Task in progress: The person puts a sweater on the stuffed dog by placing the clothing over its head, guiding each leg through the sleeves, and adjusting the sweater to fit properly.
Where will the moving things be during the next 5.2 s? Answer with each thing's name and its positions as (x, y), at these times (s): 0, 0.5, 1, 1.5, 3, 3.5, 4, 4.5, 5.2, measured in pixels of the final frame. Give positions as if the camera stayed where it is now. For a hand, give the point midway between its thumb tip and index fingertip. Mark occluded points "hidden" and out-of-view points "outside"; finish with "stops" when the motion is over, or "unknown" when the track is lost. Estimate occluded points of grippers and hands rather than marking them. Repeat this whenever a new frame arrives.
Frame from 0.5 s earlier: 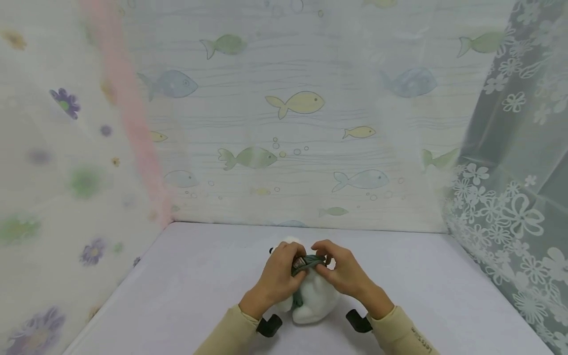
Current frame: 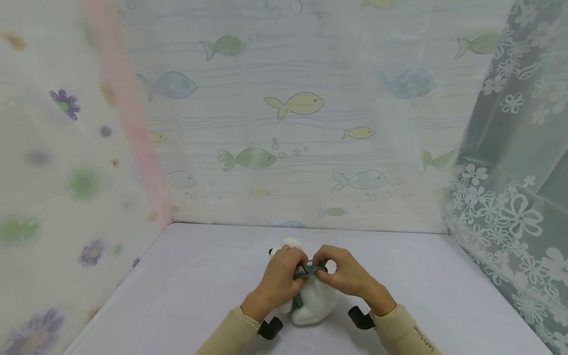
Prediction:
white stuffed dog: (308, 287) (309, 287) (310, 286) (311, 284) (303, 261) (307, 258) (307, 246) (309, 247) (307, 252)
small green sweater: (306, 271) (307, 274) (309, 271) (311, 267) (306, 257) (307, 256) (306, 250) (308, 267) (309, 265)
left hand: (301, 269) (306, 270) (310, 269) (308, 266) (299, 260) (290, 255) (289, 254) (295, 258) (293, 254)
right hand: (313, 269) (314, 269) (313, 263) (317, 260) (316, 255) (323, 254) (325, 259) (315, 260) (320, 251)

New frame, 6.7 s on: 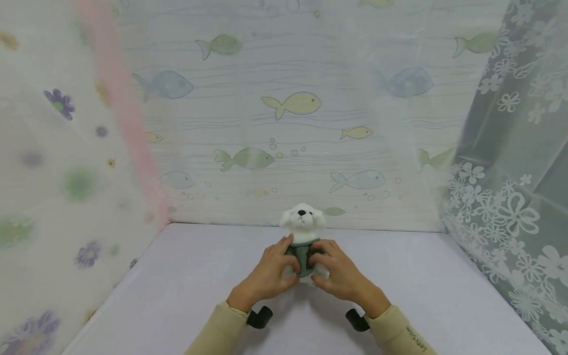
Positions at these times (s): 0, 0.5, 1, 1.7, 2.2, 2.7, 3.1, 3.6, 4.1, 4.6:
white stuffed dog: (303, 243) (301, 242) (301, 242) (295, 242) (289, 243) (286, 246) (299, 242) stops
small green sweater: (303, 258) (301, 255) (297, 253) (295, 247) (289, 247) (284, 249) (296, 247) stops
left hand: (295, 277) (287, 269) (300, 261) (286, 257) (281, 254) (276, 249) (286, 247) (283, 251) (286, 247) (286, 252)
right hand: (308, 273) (307, 270) (305, 258) (303, 247) (295, 240) (292, 248) (303, 245) (302, 247) (304, 245) (308, 251)

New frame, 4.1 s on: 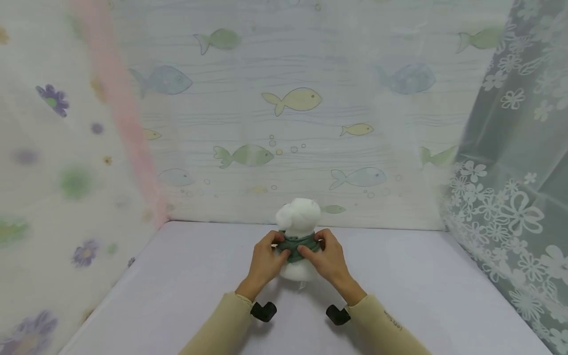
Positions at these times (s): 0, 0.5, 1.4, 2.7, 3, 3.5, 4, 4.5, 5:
left hand: (285, 245) (285, 250) (288, 263) (288, 266) (290, 271) (287, 252) (290, 259) (278, 250) (284, 255)
right hand: (304, 244) (308, 250) (311, 262) (314, 265) (314, 269) (306, 251) (308, 251) (306, 253) (311, 251)

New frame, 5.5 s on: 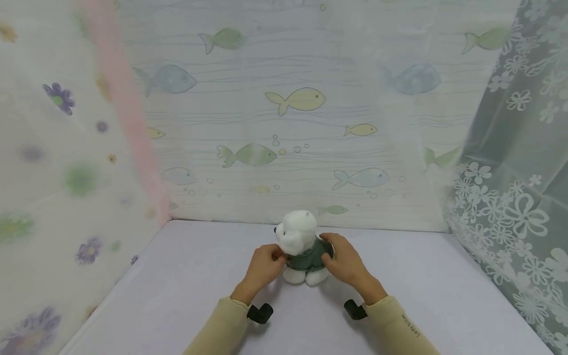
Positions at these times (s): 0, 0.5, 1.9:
left hand: (283, 255) (278, 235) (291, 241)
right hand: (319, 244) (302, 242) (313, 243)

